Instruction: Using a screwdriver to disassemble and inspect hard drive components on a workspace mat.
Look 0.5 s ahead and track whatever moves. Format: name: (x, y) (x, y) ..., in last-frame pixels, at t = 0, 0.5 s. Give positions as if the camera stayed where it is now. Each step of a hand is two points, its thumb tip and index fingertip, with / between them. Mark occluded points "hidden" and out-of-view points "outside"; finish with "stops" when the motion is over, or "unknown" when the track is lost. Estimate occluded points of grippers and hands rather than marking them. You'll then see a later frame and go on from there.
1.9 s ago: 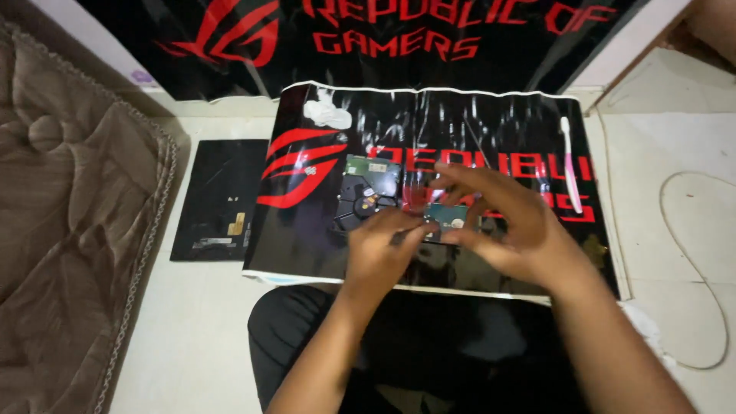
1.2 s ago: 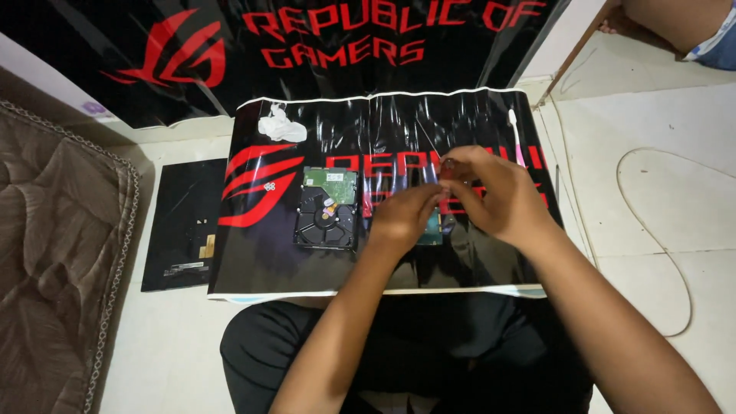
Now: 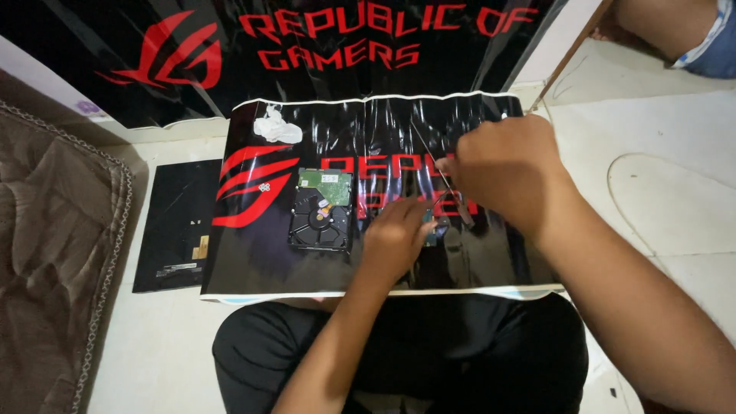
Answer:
left hand: (438, 223)/(432, 203) (426, 255)/(417, 233)
right hand: (452, 168)/(484, 173) (467, 170)/(477, 168)

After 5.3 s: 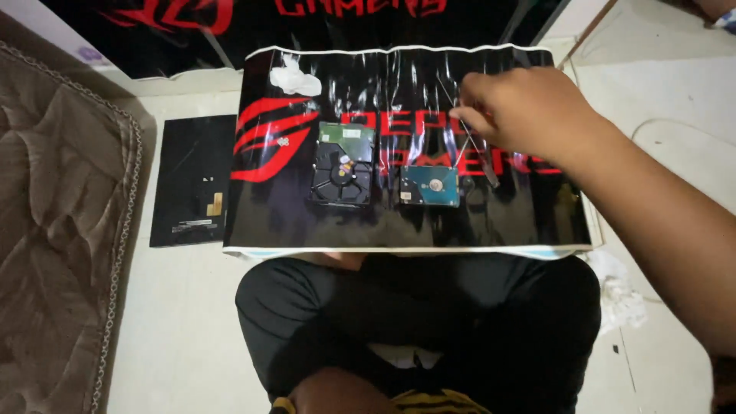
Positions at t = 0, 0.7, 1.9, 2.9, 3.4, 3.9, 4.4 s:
red-handled screwdriver: (466, 133) (471, 113) (479, 116) (469, 109) (461, 112) (472, 103) (495, 133)
right hand: (461, 109)/(482, 107) (467, 117)/(478, 98) (474, 124)/(503, 109) (465, 97)/(483, 103) (465, 112)/(460, 94) (485, 118)/(477, 104) (479, 131)/(519, 63)

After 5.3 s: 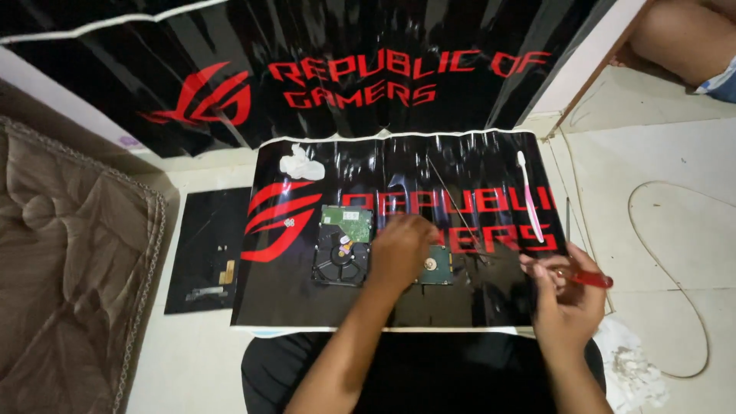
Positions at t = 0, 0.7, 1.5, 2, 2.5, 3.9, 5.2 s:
red-handled screwdriver: (568, 274) (524, 296) (449, 257) (452, 262) (449, 262) (399, 237) (411, 246)
left hand: (429, 233)/(429, 234) (355, 255)/(355, 252) (403, 279)/(419, 265) (412, 280)/(424, 269) (411, 283)/(426, 271) (426, 318)/(415, 284) (425, 327)/(412, 284)
right hand: (538, 270)/(570, 244) (496, 291)/(519, 264) (445, 257)/(457, 238) (444, 259)/(457, 243) (441, 259)/(455, 244) (414, 242)/(409, 222) (436, 254)/(426, 242)

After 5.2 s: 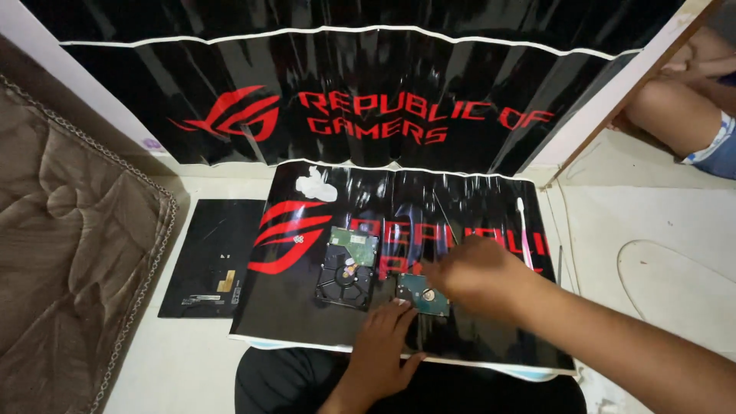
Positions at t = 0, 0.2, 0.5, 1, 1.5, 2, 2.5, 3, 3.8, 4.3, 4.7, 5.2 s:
red-handled screwdriver: (420, 274) (416, 270) (416, 272) (434, 261) (447, 272) (453, 276) (449, 262) (463, 274) (543, 366) (498, 309) (440, 288) (410, 268)
left hand: (423, 354)/(415, 311) (426, 354)/(417, 310) (416, 356)/(416, 312) (411, 309)/(410, 299) (426, 297)/(433, 289) (428, 295)/(430, 287) (421, 295)/(424, 292) (428, 285)/(425, 282) (357, 283)/(357, 277) (375, 297)/(377, 287) (405, 306)/(414, 302) (400, 288)/(405, 283)
right hand: (443, 284)/(434, 271) (448, 284)/(429, 275) (433, 289)/(427, 278) (427, 276)/(438, 230) (438, 280)/(455, 243) (427, 283)/(445, 282) (434, 281)/(435, 276) (449, 290)/(451, 280) (507, 372)/(504, 355) (463, 319)/(461, 314) (420, 298)/(426, 291) (409, 272)/(406, 252)

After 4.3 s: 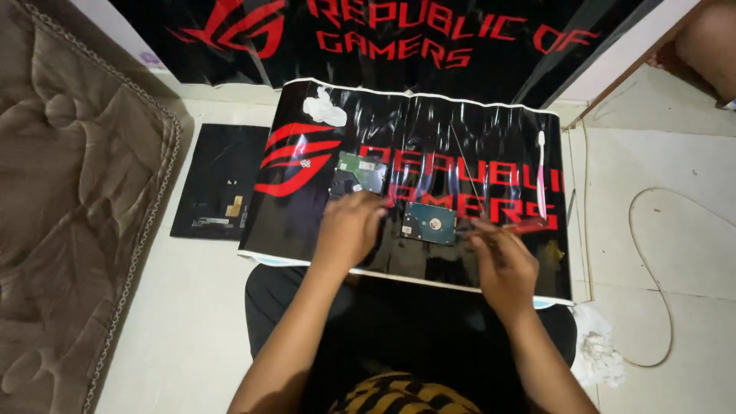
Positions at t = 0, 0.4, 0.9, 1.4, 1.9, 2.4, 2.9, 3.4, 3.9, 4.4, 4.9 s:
red-handled screwdriver: (508, 228) (451, 205) (421, 187) (422, 185) (423, 185) (426, 184) (412, 182) (415, 180) (414, 173) stops
left hand: (383, 215)/(386, 206) (413, 225)/(423, 222) (409, 210)/(414, 205) (415, 210)/(415, 205) (414, 209)/(415, 206) (410, 206)/(408, 208) (439, 271)/(423, 234) stops
right hand: (471, 237)/(470, 231) (430, 215)/(437, 207) (421, 185)/(421, 163) (423, 188)/(419, 170) (421, 186)/(419, 167) (424, 186)/(432, 176) (415, 176)/(439, 189) (423, 178)/(433, 183) (422, 169)/(426, 159) (430, 178)/(416, 156) (423, 187)/(412, 154)

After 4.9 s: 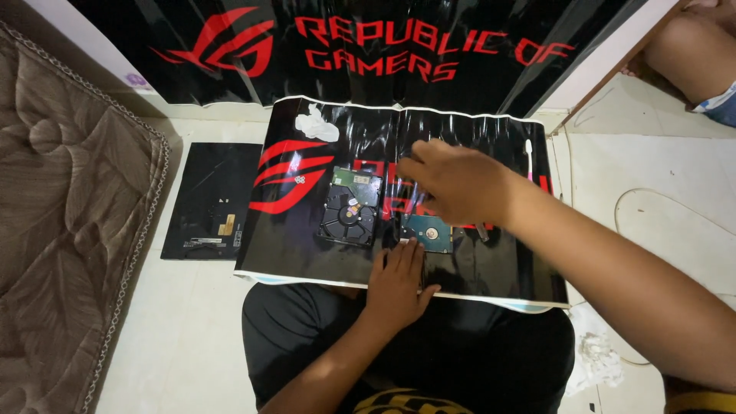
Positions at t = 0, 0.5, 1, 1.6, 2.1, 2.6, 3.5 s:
red-handled screwdriver: (411, 187) (409, 188) (411, 192) (417, 193) (455, 190) (486, 208) (463, 217)
left hand: (440, 284)/(422, 246) (440, 284)/(421, 245) (441, 283)/(424, 248) (409, 229)/(405, 231) (407, 220)/(403, 214) (357, 220)/(353, 217) (401, 231)/(398, 211)
right hand: (418, 202)/(406, 169) (409, 189)/(419, 171) (410, 189)/(420, 185) (427, 207)/(420, 180) (462, 189)/(461, 177) (489, 218)/(490, 208) (460, 244)/(464, 238)

